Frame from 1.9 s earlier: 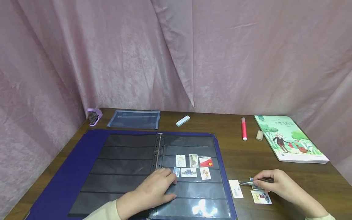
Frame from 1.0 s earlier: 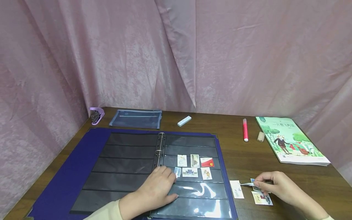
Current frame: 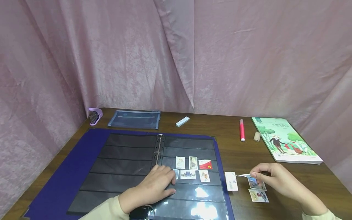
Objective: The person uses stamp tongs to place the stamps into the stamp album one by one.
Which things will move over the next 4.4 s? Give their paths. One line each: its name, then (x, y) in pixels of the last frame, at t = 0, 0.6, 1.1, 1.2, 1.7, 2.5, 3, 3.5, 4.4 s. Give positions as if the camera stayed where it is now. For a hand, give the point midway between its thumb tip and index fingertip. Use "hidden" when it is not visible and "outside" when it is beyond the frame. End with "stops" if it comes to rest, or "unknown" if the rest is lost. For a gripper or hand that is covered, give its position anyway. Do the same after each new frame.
metal stamp tongs: (250, 175) (230, 168) (214, 165) (212, 165) (200, 167) (194, 173) (193, 179) stops
white portrait-format stamp: (231, 181) (211, 174) (197, 172) (194, 171) (183, 172) (178, 178) (177, 184) stops
left hand: (173, 187) (173, 182) (171, 180) stops
right hand: (249, 175) (229, 168) (213, 166) (210, 166) (199, 168) (194, 174) (193, 179) stops

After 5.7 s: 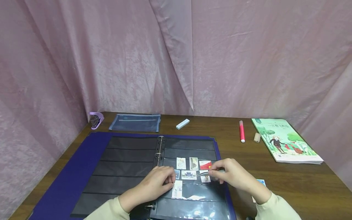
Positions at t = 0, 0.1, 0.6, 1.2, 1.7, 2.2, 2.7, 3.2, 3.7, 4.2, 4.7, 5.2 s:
metal stamp tongs: (208, 172) (211, 172) (225, 172) (243, 173) (259, 176) (273, 181) (281, 184) (281, 185) (281, 186) (280, 185) (283, 182) (283, 175)
blue landscape stamp: (260, 184) (260, 184) (260, 184) (260, 184) (260, 184) (260, 184) (260, 184) (260, 184) (260, 184) (256, 185) (257, 181) (256, 173)
right hand: (208, 175) (210, 174) (225, 172) (244, 174) (259, 177) (271, 181) (280, 183) (280, 184) (279, 185) (279, 185) (282, 182) (283, 175)

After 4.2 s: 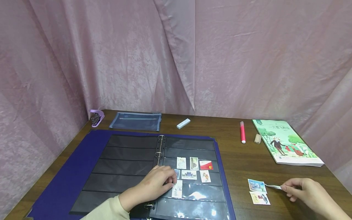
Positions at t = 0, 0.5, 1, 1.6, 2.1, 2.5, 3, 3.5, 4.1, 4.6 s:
metal stamp tongs: (280, 187) (283, 183) (284, 176) (262, 170) (235, 168) (223, 169) (216, 174) (215, 178) (212, 174) (212, 174)
blue landscape stamp: (257, 186) (257, 182) (257, 174) (236, 171) (212, 171) (202, 175) (195, 180) (195, 185) stops
right hand: (279, 187) (282, 183) (284, 177) (261, 170) (234, 168) (222, 170) (214, 174) (215, 177) (212, 174) (212, 174)

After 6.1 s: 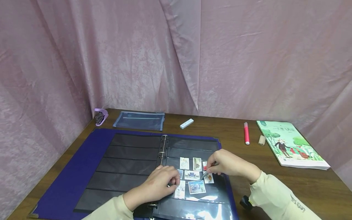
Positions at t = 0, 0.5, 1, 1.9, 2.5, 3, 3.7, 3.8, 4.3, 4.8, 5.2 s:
metal stamp tongs: (207, 172) (209, 175) (209, 176) (220, 179) (241, 181) (261, 191) (286, 198) (288, 198) (293, 198) (289, 196) (286, 197)
left hand: (175, 185) (175, 185) (175, 185) (176, 185) (178, 201) (175, 207) (173, 206) (173, 207) (172, 208) (172, 206) (170, 205)
right hand: (206, 172) (208, 175) (209, 176) (220, 177) (242, 181) (264, 191) (288, 198) (291, 198) (296, 197) (291, 195) (288, 195)

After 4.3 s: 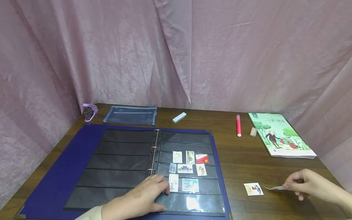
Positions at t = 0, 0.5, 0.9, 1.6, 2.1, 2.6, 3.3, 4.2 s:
metal stamp tongs: (282, 188) (278, 186) (276, 186) (271, 186) (267, 187) (261, 187) (254, 187) (260, 183)
cream stamp with colourful figures: (254, 189) (254, 189) (252, 189) (248, 190) (244, 191) (237, 192) (235, 192) (236, 188)
right hand: (285, 187) (280, 185) (278, 185) (273, 185) (269, 186) (262, 186) (256, 186) (262, 183)

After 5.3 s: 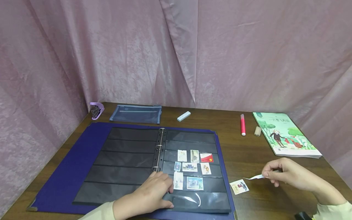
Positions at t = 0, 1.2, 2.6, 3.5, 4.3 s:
metal stamp tongs: (261, 177) (260, 179) (225, 172) (207, 180) (207, 186)
cream stamp with colourful figures: (239, 187) (239, 188) (202, 180) (186, 188) (186, 195)
left hand: (170, 200) (170, 198) (171, 192) (171, 193) unknown
right hand: (264, 176) (259, 179) (225, 171) (207, 180) (206, 185)

